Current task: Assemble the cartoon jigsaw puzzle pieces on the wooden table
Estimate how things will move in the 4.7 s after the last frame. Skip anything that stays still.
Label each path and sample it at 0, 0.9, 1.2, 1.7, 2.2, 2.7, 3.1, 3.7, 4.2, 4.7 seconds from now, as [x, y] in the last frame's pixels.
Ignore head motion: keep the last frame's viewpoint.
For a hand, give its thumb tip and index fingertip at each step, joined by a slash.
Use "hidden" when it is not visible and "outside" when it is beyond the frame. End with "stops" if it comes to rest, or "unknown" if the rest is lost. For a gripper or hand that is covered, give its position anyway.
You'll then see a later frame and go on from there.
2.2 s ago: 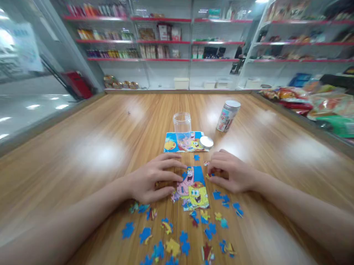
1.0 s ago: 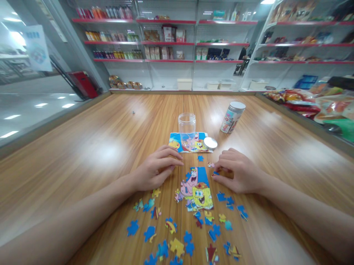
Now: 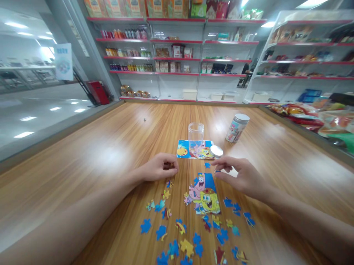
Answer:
blue, red and yellow puzzle piece: [218, 172] [189, 180] [185, 186] [186, 184] [180, 179] [181, 178] hidden hidden hidden [179, 178]
left hand: [175, 173]/[174, 174] [190, 183]/[183, 190] [181, 189]/[178, 192] [181, 188]/[179, 189] [175, 179]/[169, 182] [179, 179]/[181, 179] [184, 198]/[201, 188] [186, 199]/[205, 192] [186, 186]/[201, 183] [177, 162]/[187, 159]
right hand: [217, 172]/[213, 166] [195, 179]/[190, 177] [199, 183]/[194, 185] [204, 172]/[200, 173] [219, 165]/[215, 167] [226, 201]/[237, 196] [226, 199]/[236, 196] [226, 197]/[237, 195] [227, 194]/[239, 195] [221, 173]/[222, 175]

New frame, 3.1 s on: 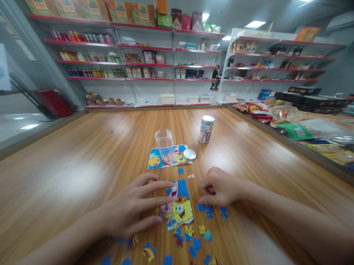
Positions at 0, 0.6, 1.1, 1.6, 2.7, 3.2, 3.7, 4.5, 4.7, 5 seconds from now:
left hand: [157, 215]/[174, 198] [158, 215]/[177, 203] [158, 200]/[173, 193] [147, 175]/[158, 169] [120, 177]/[145, 147] [136, 189]/[140, 180] [133, 190]/[144, 176] [133, 190]/[146, 181] stops
right hand: [201, 203]/[211, 198] [201, 201]/[212, 196] [202, 197]/[213, 196] [194, 177]/[197, 178] [197, 174]/[194, 174] [212, 169]/[203, 172] [210, 179]/[208, 186] [209, 178]/[206, 186] [208, 178]/[205, 185] [204, 175]/[199, 181]

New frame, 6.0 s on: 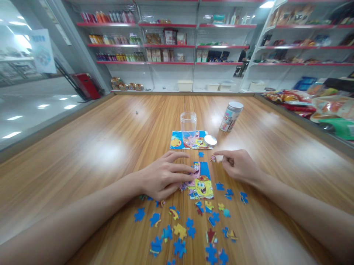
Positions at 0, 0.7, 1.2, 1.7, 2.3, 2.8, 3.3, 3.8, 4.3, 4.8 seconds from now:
blue, red and yellow puzzle piece: [173, 169] [173, 169] [173, 169] [173, 169] [174, 169] [182, 166] [176, 162] stops
left hand: [175, 186]/[202, 180] [169, 153]/[178, 153] [169, 154]/[177, 156] [167, 151]/[175, 153] [169, 162]/[175, 172] [173, 164]/[189, 162] [171, 158]/[176, 166] [167, 151]/[175, 153] stops
right hand: [222, 160]/[213, 157] [215, 159]/[213, 160] [215, 161]/[214, 160] [216, 162]/[216, 159] [216, 162]/[220, 164] [215, 161]/[219, 163] [215, 159]/[224, 168] [227, 150]/[234, 172] [227, 148]/[222, 162] [228, 149]/[219, 156]

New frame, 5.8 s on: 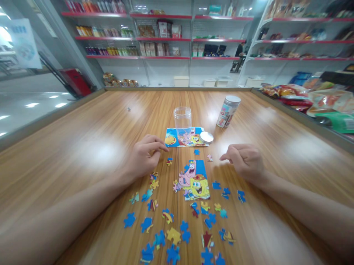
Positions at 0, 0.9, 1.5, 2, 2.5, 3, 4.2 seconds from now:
right hand: [228, 148]/[223, 164] [226, 153]/[230, 172] [220, 157]/[231, 173] [218, 159]/[235, 173] [221, 156]/[233, 168] [221, 157]/[236, 169] [221, 154]/[234, 167]

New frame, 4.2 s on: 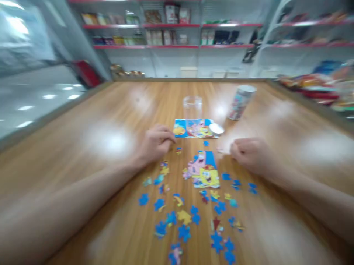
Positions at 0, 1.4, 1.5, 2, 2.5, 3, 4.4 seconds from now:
pink puzzle piece: [220, 151] hidden hidden hidden hidden hidden [191, 171]
left hand: [172, 139]/[172, 140] [183, 173]/[205, 172] [182, 173]/[205, 172] [183, 174]/[206, 172] [184, 174]/[205, 172] [183, 175]/[202, 174] [191, 179]/[194, 170]
right hand: [231, 146]/[244, 159] [209, 192]/[204, 176] [213, 181]/[206, 167] [210, 178]/[203, 175] [212, 191]/[199, 179] [215, 202]/[201, 189] [212, 184]/[203, 171]

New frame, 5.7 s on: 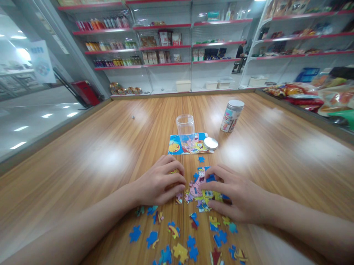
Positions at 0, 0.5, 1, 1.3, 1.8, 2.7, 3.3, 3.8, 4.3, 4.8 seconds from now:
pink puzzle piece: [179, 198] [181, 194] [182, 191] [181, 189] [180, 189] [180, 195] [180, 194] [179, 196] [179, 192] [177, 196]
left hand: [182, 188]/[185, 185] [181, 202]/[180, 189] [178, 195]/[182, 191] [179, 194]/[181, 188] [177, 190]/[180, 190] [180, 203]/[177, 197] [178, 196]/[182, 193] [180, 211]/[177, 194] [176, 194]/[182, 191] [177, 194]/[179, 193]

